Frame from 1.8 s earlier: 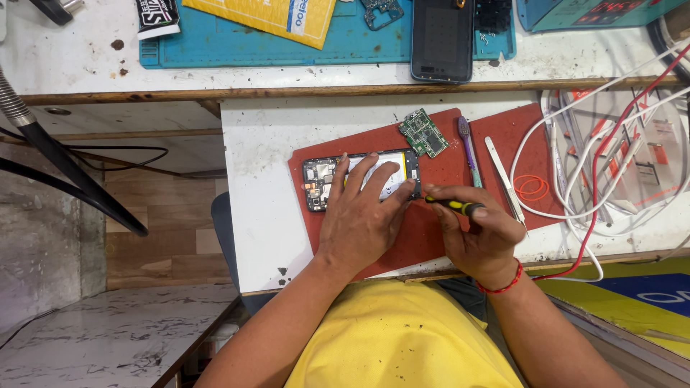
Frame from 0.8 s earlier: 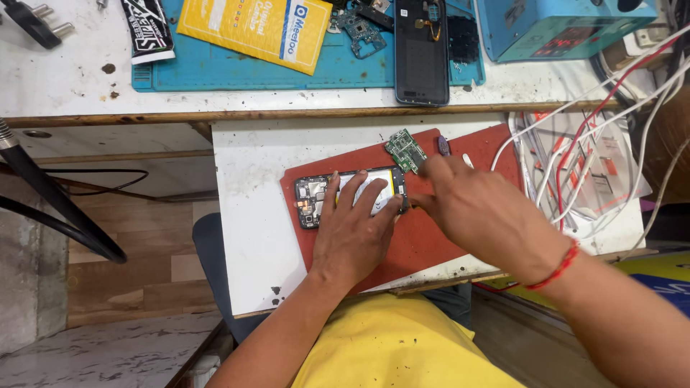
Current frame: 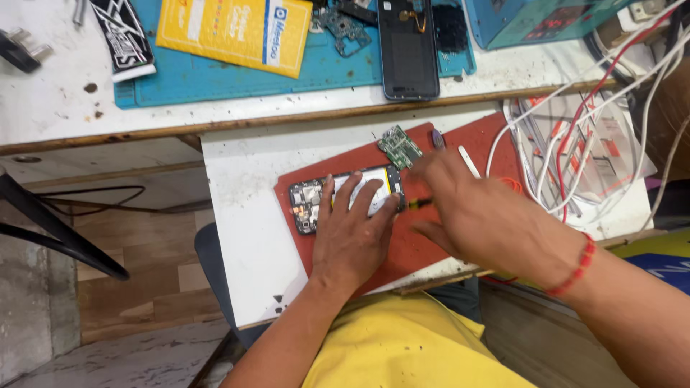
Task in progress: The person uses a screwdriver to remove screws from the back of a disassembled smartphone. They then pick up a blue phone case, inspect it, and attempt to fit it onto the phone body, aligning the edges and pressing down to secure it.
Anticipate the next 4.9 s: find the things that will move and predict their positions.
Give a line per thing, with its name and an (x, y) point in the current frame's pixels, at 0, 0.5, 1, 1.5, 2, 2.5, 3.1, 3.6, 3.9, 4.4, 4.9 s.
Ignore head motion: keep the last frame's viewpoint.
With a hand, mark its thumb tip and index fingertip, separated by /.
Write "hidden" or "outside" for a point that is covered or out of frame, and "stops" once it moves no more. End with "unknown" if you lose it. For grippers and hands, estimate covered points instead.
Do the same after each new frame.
black and yellow screwdriver: (425, 202) (426, 196) (431, 196) (423, 199) (415, 202) (522, 130) hidden hidden hidden hidden hidden
right hand: (419, 214)/(419, 185) (415, 204)/(428, 175) (413, 203)/(438, 180) (416, 200)/(429, 187) (421, 203)/(432, 187) (502, 107)/(549, 79) (457, 56)/(457, 53) (456, 57)/(461, 57) (470, 61)/(480, 63) (400, 188)/(402, 181) (404, 189)/(397, 178)

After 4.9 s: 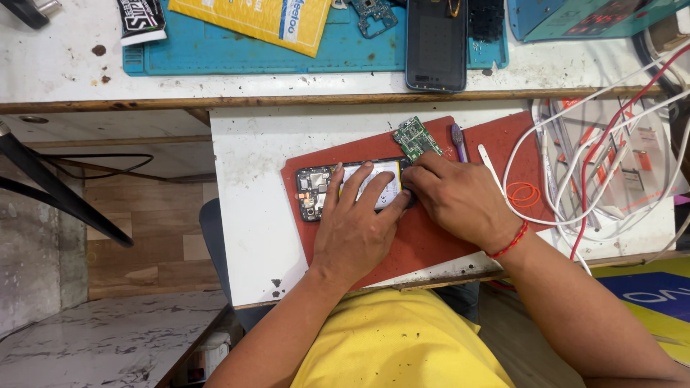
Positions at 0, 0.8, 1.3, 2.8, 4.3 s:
black and yellow screwdriver: hidden hidden hidden (471, 178) (440, 165)
right hand: (414, 187)/(408, 175) (421, 191)/(407, 180) (430, 180)/(426, 165) (446, 180)/(495, 174) (417, 175)/(448, 161)

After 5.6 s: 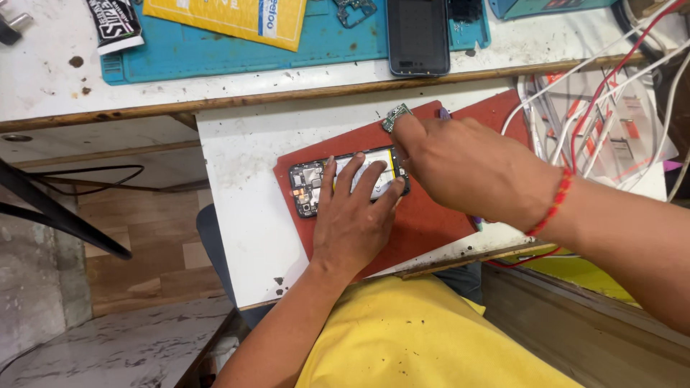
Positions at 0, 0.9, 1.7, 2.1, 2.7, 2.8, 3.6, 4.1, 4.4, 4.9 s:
black and yellow screwdriver: hidden (413, 160) hidden hidden hidden hidden hidden (505, 155) (470, 156) (469, 148)
right hand: (402, 154)/(412, 139) (418, 159)/(418, 134) (469, 31)/(473, 27) (475, 26)/(479, 30) (412, 164)/(414, 157) (412, 165)/(413, 158) (418, 174)/(408, 160) (478, 140)/(494, 128) (460, 153)/(485, 133) (455, 157)/(505, 138)

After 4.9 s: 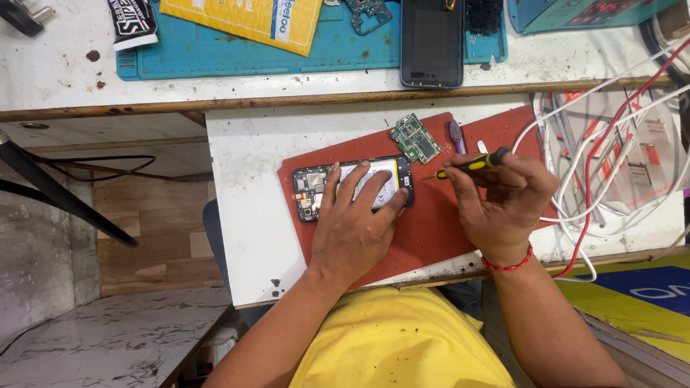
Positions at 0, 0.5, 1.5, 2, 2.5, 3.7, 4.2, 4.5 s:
black and yellow screwdriver: (470, 166) (461, 169) (439, 166) (446, 154) hidden (605, 94) hidden hidden
right hand: (456, 173)/(506, 159) (444, 176)/(490, 168) (430, 178)/(435, 140) (427, 170)/(440, 147) (424, 180)/(429, 155) (608, 47)/(626, 31) (482, 51)/(484, 44) (482, 45)/(480, 42)

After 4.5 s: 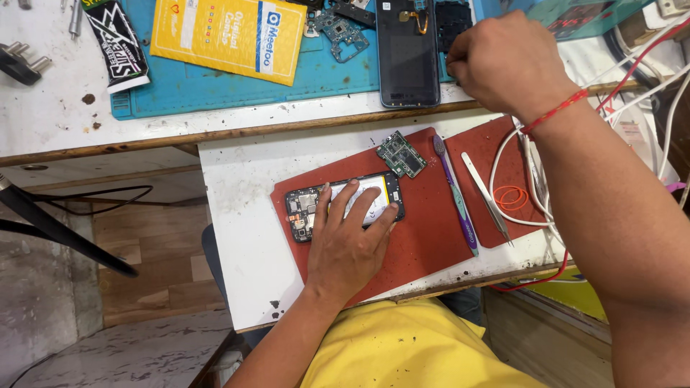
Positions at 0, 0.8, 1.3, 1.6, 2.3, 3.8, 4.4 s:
black and yellow screwdriver: hidden hidden hidden hidden hidden (460, 207) (462, 221)
right hand: (458, 64)/(456, 61) (464, 83)/(475, 84) (418, 204)/(420, 198) (416, 217)/(415, 209) (413, 219)/(410, 210) (454, 206)/(484, 193) (448, 223)/(491, 223)

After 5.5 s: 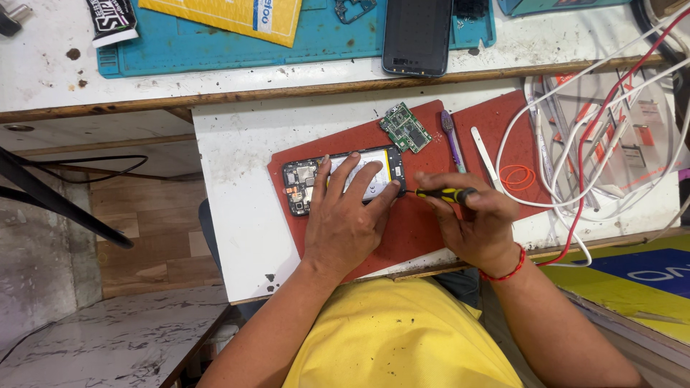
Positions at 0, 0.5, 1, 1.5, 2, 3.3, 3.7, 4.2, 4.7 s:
black and yellow screwdriver: (445, 194) (452, 169) (444, 173) (447, 174) (436, 188) hidden hidden hidden hidden
right hand: (433, 203)/(468, 198) (426, 187)/(452, 163) (424, 192)/(432, 165) (427, 190)/(442, 165) (421, 192)/(435, 161) (520, 63)/(519, 53) (484, 31)/(484, 27) (482, 25)/(484, 24) (432, 139)/(436, 134)

